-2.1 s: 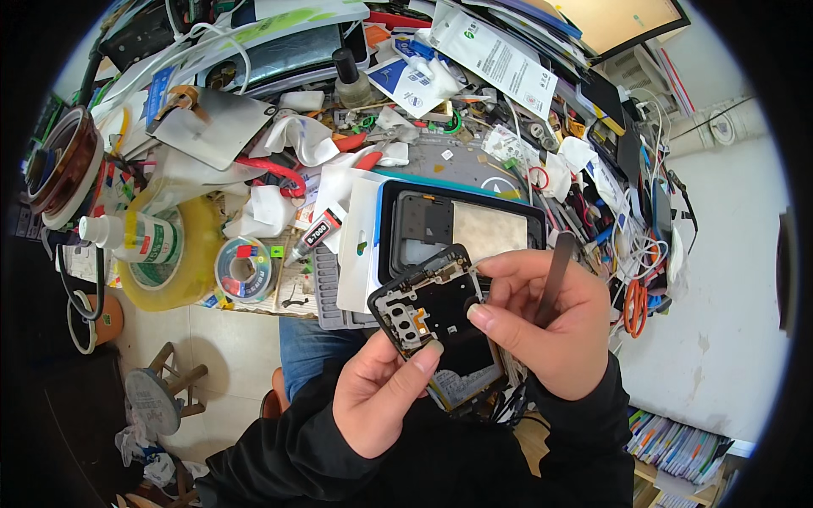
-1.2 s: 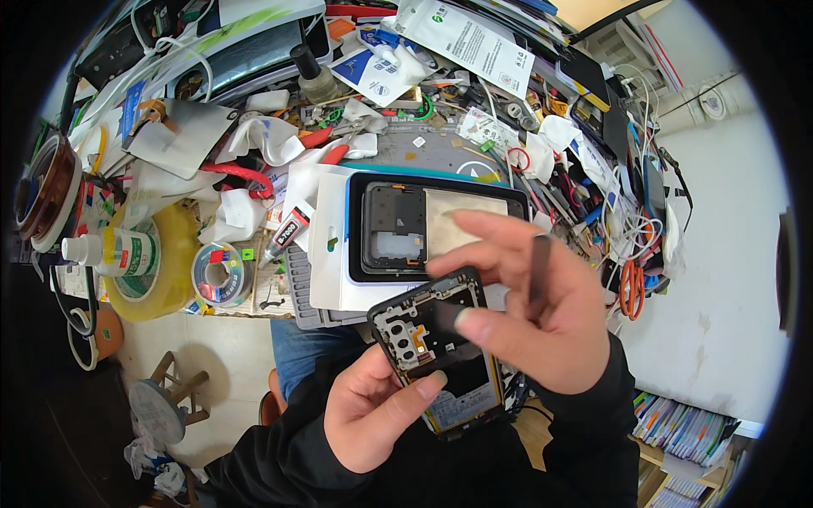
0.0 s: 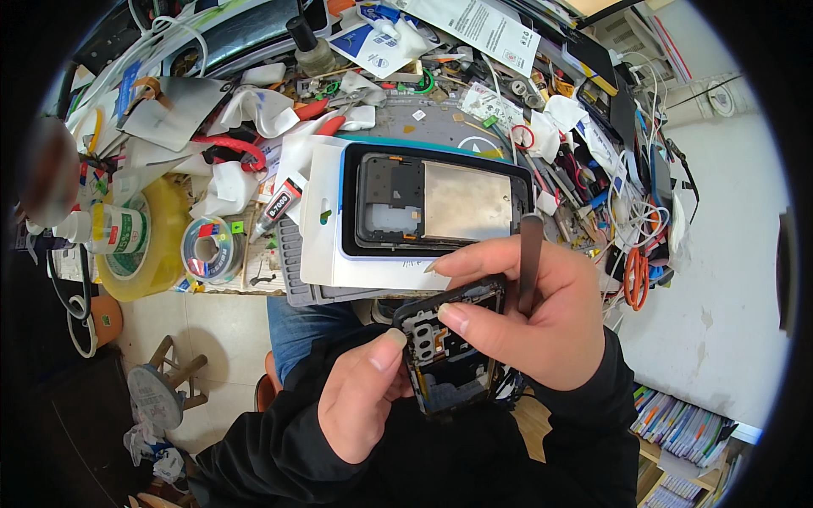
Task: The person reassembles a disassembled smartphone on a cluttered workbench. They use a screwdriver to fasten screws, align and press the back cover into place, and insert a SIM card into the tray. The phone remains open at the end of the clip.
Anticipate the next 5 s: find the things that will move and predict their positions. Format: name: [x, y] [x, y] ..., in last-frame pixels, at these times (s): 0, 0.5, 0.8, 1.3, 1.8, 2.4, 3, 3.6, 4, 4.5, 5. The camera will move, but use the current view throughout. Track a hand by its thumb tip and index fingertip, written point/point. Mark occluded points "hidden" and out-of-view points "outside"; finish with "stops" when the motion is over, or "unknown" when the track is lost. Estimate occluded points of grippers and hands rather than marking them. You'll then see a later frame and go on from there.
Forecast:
opened smartphone body with exposed battery: [451, 345] [449, 355] [446, 361] [436, 377] [412, 370] [374, 368] [369, 363] [371, 372] [387, 369] [399, 368] [402, 367]
metal tweezers: [528, 267] [527, 280] [542, 269] [532, 289] [499, 307] [572, 123] [579, 134] stops
left hand: [379, 334]/[443, 321] [387, 329]/[444, 307] [446, 379]/[447, 319] [435, 368]/[418, 280] [405, 355]/[383, 284] [349, 335]/[337, 287] [344, 329]/[336, 290] [348, 336]/[332, 290] [377, 344]/[361, 287] [393, 348]/[383, 296] [397, 351]/[386, 299]
right hand: [453, 325]/[443, 270] [446, 320]/[447, 261] [448, 317]/[458, 220] [437, 329]/[449, 220] [431, 339]/[420, 250] [588, 140]/[582, 115] [635, 170]/[635, 163] [570, 481]/[585, 467] [583, 208]/[583, 204] [588, 217]/[589, 219] [587, 218]/[595, 213]

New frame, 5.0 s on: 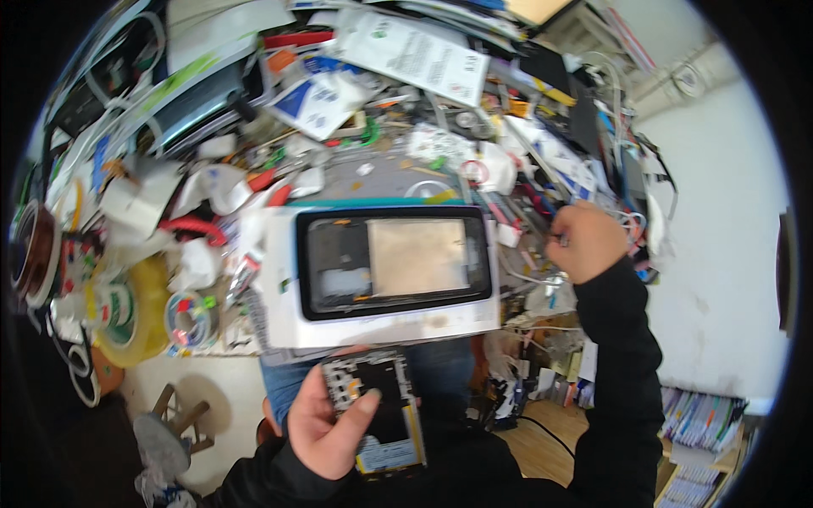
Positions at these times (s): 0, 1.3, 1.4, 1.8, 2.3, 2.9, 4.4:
opened smartphone body with exposed battery: [376, 411] [370, 407] [368, 406] [365, 403] [366, 400] [366, 395] [365, 394]
silver precision screwdriver with gold cap: [549, 234] [493, 317] [443, 316] [414, 313] [416, 317] [437, 342] [432, 346]
left hand: [369, 398]/[356, 350] [365, 395]/[344, 342] [364, 393]/[341, 341] [365, 392]/[342, 339] [367, 391]/[348, 336] stops
right hand: [557, 238]/[564, 231] [542, 323]/[554, 296] [483, 329]/[502, 301] [447, 327]/[444, 301] [447, 339]/[433, 308] [473, 338]/[480, 310] [463, 356]/[453, 331]

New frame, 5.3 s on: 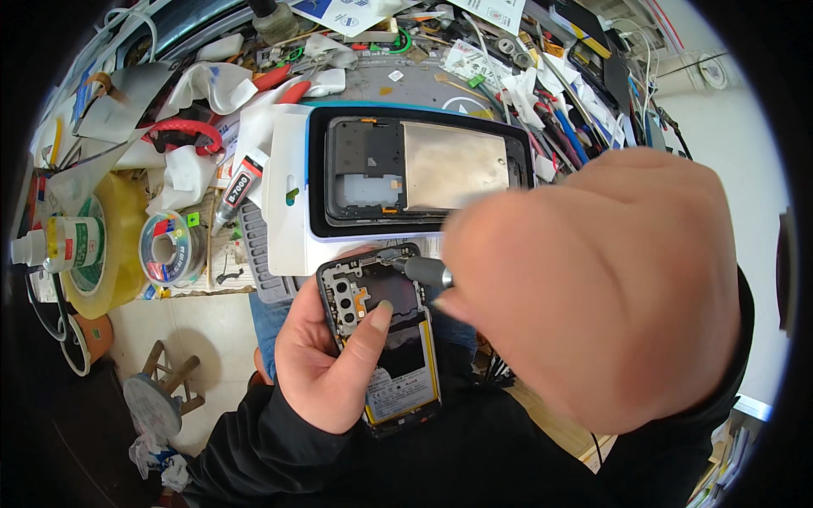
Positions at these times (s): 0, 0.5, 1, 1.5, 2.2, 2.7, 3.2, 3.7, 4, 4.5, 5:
opened smartphone body with exposed battery: [384, 340] [384, 342] [387, 349] [390, 353] [403, 347] [410, 344] [387, 356] [353, 351] [351, 353] stops
silver precision screwdriver with gold cap: [432, 272] [449, 283] [581, 187] [518, 191] [513, 215] [483, 208] [489, 202] [399, 175] [401, 166] [599, 79] [639, 25]
black phone midframe with foil sheet: [428, 168] [428, 168] [428, 168] [428, 168] [428, 168] [428, 168] [428, 168] [391, 151] [390, 146] [512, 86] [581, 53]
left hand: [381, 316]/[365, 256] [383, 315]/[368, 251] [385, 325]/[373, 259] [392, 339]/[374, 267] [411, 342]/[378, 248] [422, 331]/[393, 237] [398, 346]/[368, 237] [365, 332]/[343, 232] [365, 335]/[343, 231] [363, 335]/[341, 229] [351, 338]/[324, 230]
right hand: [485, 319]/[516, 270] [490, 317]/[536, 293] [617, 226]/[605, 193] [514, 222]/[484, 146] [519, 216]/[469, 144] [504, 216]/[447, 122] [467, 202]/[431, 163] [384, 202]/[395, 179] [389, 205]/[398, 185] [550, 107]/[539, 94] [628, 19]/[589, 13]

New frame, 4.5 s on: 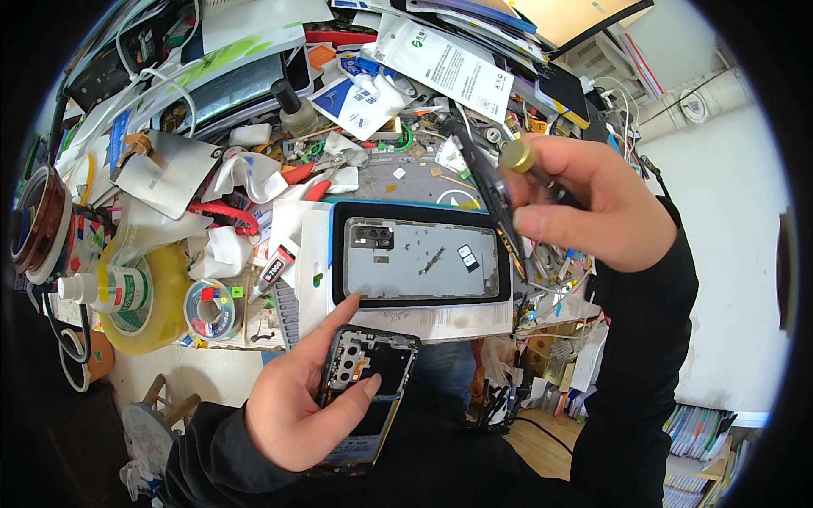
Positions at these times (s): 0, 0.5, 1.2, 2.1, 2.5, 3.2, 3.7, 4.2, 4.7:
opened smartphone body with exposed battery: [362, 400] [359, 399] [371, 401] [376, 395] [379, 393] [384, 390] [331, 371] [339, 356] [337, 354]
silver precision screwdriver with gold cap: [555, 190] [606, 113] [506, 157] [435, 227] [440, 230] [442, 309] [466, 272] [469, 283] [466, 287]
black phone midframe with foil sheet: [489, 197] [553, 145] [462, 156] stops
left hand: [373, 387]/[355, 305] [363, 389]/[342, 305] [369, 385]/[358, 332] [382, 382]/[375, 331] [382, 380]/[380, 327] [388, 380]/[387, 325] [310, 347]/[312, 291] [310, 331]/[318, 272] [308, 334]/[319, 277]
right hand: [512, 223]/[508, 205] [595, 111]/[562, 106] [501, 160]/[485, 170] [466, 211]/[456, 182] [474, 213]/[462, 186] [494, 282]/[498, 242] [514, 259]/[518, 212] [505, 271]/[507, 235] [499, 276]/[500, 243]

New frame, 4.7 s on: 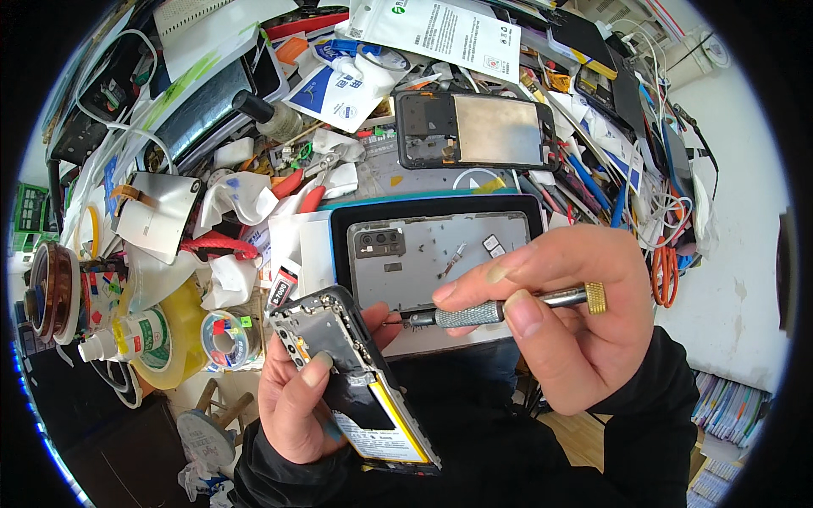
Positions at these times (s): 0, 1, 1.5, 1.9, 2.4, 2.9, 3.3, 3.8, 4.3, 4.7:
opened smartphone body with exposed battery: [352, 378] [349, 383] [356, 385] [360, 390] [369, 391] [394, 405] [390, 400] [399, 399] [406, 397] [409, 406]
silver precision screwdriver with gold cap: [480, 314] [485, 320] [471, 385] [460, 388] [472, 382] [484, 398] [485, 393] [504, 277] [507, 285] [491, 382]
left hand: [315, 365]/[328, 294] [313, 365]/[327, 297] [348, 370]/[331, 318] [354, 375]/[334, 325] [369, 380]/[347, 334] [401, 397]/[378, 351] [398, 391]/[377, 346] [396, 380]/[385, 337] [403, 379]/[394, 333] [413, 389]/[404, 338]
right hand: [524, 293]/[520, 255] [542, 301]/[529, 266] [497, 417]/[489, 416] [492, 409]/[465, 414] [499, 431]/[534, 389] [524, 429]/[540, 405] [524, 426]/[524, 394] [527, 299]/[517, 278] [541, 300]/[518, 280] [515, 395]/[494, 376]

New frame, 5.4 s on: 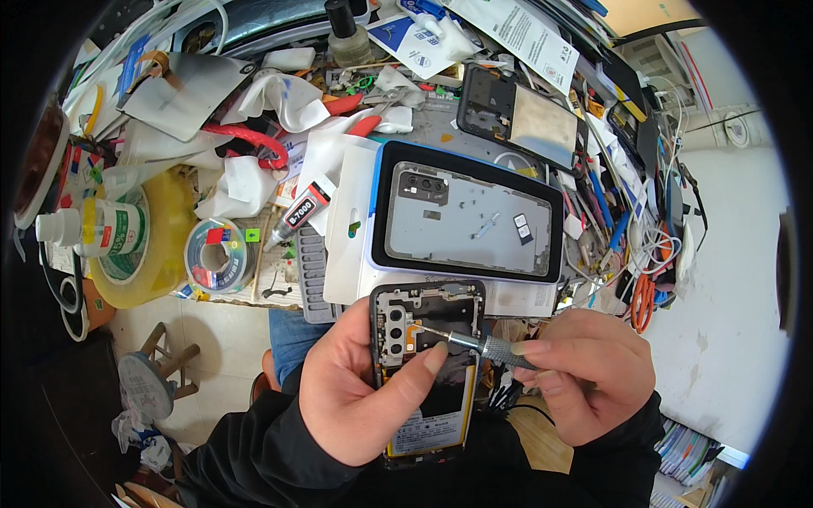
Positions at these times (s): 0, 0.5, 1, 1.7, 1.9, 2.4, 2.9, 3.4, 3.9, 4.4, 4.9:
opened smartphone body with exposed battery: [426, 372] [424, 372] [424, 371] [418, 360] [418, 359] [418, 366] [415, 367] [412, 365] [420, 363] [400, 344] [390, 329]
silver precision screwdriver with gold cap: [511, 353] [506, 351] [507, 352] [495, 365] [496, 379] [500, 380] [492, 378] [551, 221] [541, 225] [551, 291] [532, 307]
left hand: [434, 358]/[433, 298] [432, 359]/[434, 297] [432, 359]/[433, 297] [431, 354]/[423, 291] [430, 352]/[418, 291] [427, 357]/[418, 296] [426, 355]/[419, 295] [418, 344]/[413, 300] [428, 345]/[428, 298] [396, 327]/[389, 262] [371, 307]/[377, 219]
right hand: [524, 369]/[524, 346] [534, 363]/[524, 345] [526, 368]/[521, 345] [525, 382]/[517, 362] [516, 411]/[538, 387] [519, 418]/[568, 400] [510, 417]/[541, 375] [569, 241]/[563, 219] [562, 240]/[553, 220] [577, 310]/[567, 284] [543, 333]/[551, 302]

